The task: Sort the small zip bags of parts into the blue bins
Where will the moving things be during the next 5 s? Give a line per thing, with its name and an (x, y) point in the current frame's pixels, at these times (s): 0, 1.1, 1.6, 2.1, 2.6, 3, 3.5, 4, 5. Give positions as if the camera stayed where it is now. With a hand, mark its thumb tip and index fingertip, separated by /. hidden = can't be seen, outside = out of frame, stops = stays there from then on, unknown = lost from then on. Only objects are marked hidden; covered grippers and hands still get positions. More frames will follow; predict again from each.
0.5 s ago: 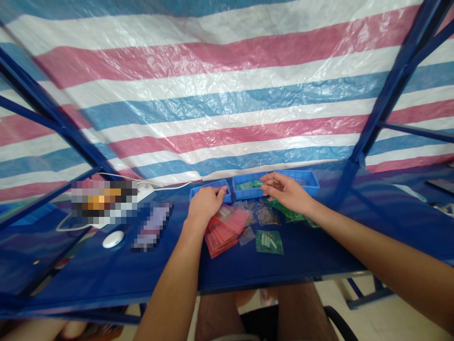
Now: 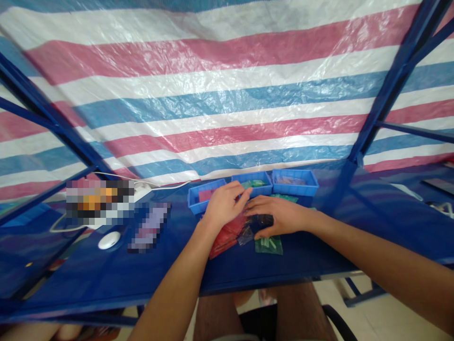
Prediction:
clear zip bag of small parts: (245, 214) (257, 188) (257, 189) (255, 191) (254, 194) (256, 194) (257, 188) stops
left hand: (252, 192)/(246, 203) (256, 193)/(259, 191) (257, 197)/(256, 187) (260, 200)/(260, 188) (258, 203)/(257, 186) (255, 201)/(258, 188) (257, 194)/(256, 179) (258, 195)/(256, 182) (259, 196)/(263, 188)
right hand: (258, 238)/(243, 218) (262, 192)/(263, 184) (261, 192)/(262, 184) (261, 195)/(261, 186) (259, 197)/(258, 187) (259, 201)/(259, 189) (261, 193)/(262, 186) (261, 195)/(262, 187) (264, 184)/(262, 180)

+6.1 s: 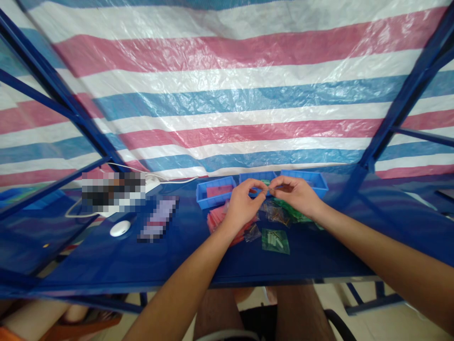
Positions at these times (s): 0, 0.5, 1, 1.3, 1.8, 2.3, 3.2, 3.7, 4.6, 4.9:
clear zip bag of small parts: (268, 189) (268, 188) (268, 188) (269, 189) (267, 187) (266, 185) (271, 184) (267, 181) stops
left hand: (265, 192)/(268, 190) (264, 192)/(268, 191) (270, 192)/(266, 188) (267, 194)/(266, 190) (269, 189)/(270, 190) (270, 193)/(267, 188) (275, 194)/(276, 186) (268, 188)/(265, 185) (265, 189)/(259, 180) (263, 189)/(257, 178)
right hand: (271, 193)/(271, 190) (274, 189)/(271, 189) (273, 187)/(268, 188) (275, 183)/(267, 184) (272, 188)/(268, 182) (271, 192)/(271, 185) (271, 190)/(275, 184) stops

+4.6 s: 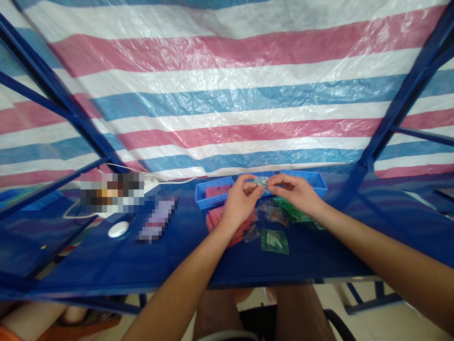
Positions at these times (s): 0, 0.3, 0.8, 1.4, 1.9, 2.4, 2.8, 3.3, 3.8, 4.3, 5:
clear zip bag of small parts: (262, 182) (265, 180) (288, 176) hidden hidden hidden hidden hidden hidden hidden hidden
clear zip bag of small parts: hidden hidden hidden (264, 206) (264, 206) (264, 207) (265, 204) (264, 190) (265, 188) (266, 189) (269, 188)
left hand: (264, 189)/(258, 180) (262, 189)/(256, 178) (275, 213)/(274, 197) (261, 207)/(271, 203) (265, 209)/(271, 203) (266, 211)/(273, 204) (261, 209)/(269, 202) (262, 191)/(267, 183) (264, 192)/(263, 180) (264, 195)/(263, 185) (266, 196)/(267, 185)
right hand: (270, 189)/(269, 187) (271, 186)/(268, 183) (282, 181)/(285, 169) (279, 178)/(279, 182) (276, 182)/(275, 189) (275, 183)/(274, 190) (274, 183)/(274, 191) (272, 190)/(266, 180) (270, 193)/(269, 188) (268, 198)/(268, 191) (269, 199)/(271, 191)

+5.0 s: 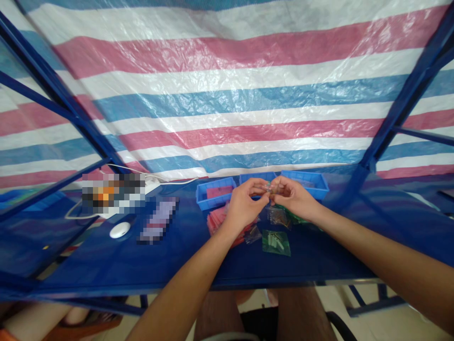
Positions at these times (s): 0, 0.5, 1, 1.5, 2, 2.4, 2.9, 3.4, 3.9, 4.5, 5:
clear zip bag of small parts: (270, 189) (270, 191) (274, 192) (274, 192) (273, 189) (273, 187) (271, 189) (272, 188) (271, 187) (283, 176) (288, 179)
left hand: (267, 197)/(268, 186) (268, 196)/(268, 188) (273, 196)/(272, 189) (273, 196)/(273, 190) (275, 199)/(277, 187) (266, 190)/(267, 187) (270, 193)/(266, 190) (274, 196)/(273, 189) (268, 190)/(264, 189) (266, 195)/(266, 187) (291, 233)/(293, 209)
right hand: (270, 200)/(273, 192) (271, 198)/(274, 193) (274, 198)/(279, 192) (274, 198)/(278, 193) (272, 191)/(274, 189) (275, 182)/(274, 189) (272, 196)/(274, 192) (272, 190)/(274, 188) (274, 183)/(273, 186) (284, 178)/(279, 169) (291, 178)/(293, 176)

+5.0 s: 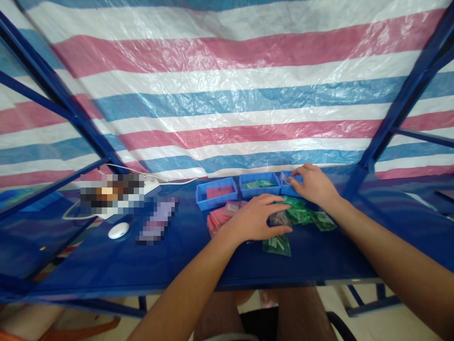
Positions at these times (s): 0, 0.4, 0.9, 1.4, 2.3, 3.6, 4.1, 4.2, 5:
clear zip bag of brownish metal parts: (279, 219) (278, 217) (268, 198) (265, 187) stops
left hand: (291, 233)/(293, 209) (281, 222)/(287, 215) (271, 200)/(275, 194) (268, 193)/(263, 178) (268, 195)/(262, 179) stops
right hand: (291, 178)/(293, 176) (289, 176)/(289, 175) (277, 186)/(274, 184) (271, 194)/(270, 186) (272, 192)/(270, 181) (270, 193)/(270, 184) stops

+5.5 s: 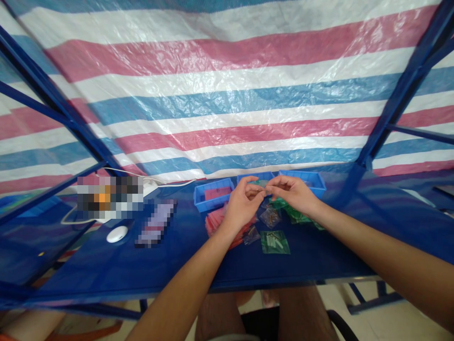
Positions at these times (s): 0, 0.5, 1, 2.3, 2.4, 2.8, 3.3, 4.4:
clear zip bag of brownish metal parts: (262, 189) (266, 189) (264, 189) (263, 186) (264, 187) (266, 187) (261, 181) (287, 178)
left hand: (267, 194)/(260, 180) (269, 195)/(270, 189) (266, 192)/(263, 189) (266, 192)/(261, 182) (264, 191)/(259, 182) (271, 196)/(269, 188) (260, 187)/(255, 180) (278, 219)/(281, 201)
right hand: (269, 190)/(268, 188) (270, 186)/(267, 188) (268, 193)/(268, 188) (269, 189)/(268, 186) (269, 188)/(269, 186) (271, 186)/(268, 186) (270, 187)/(264, 188) (286, 176)/(288, 180)

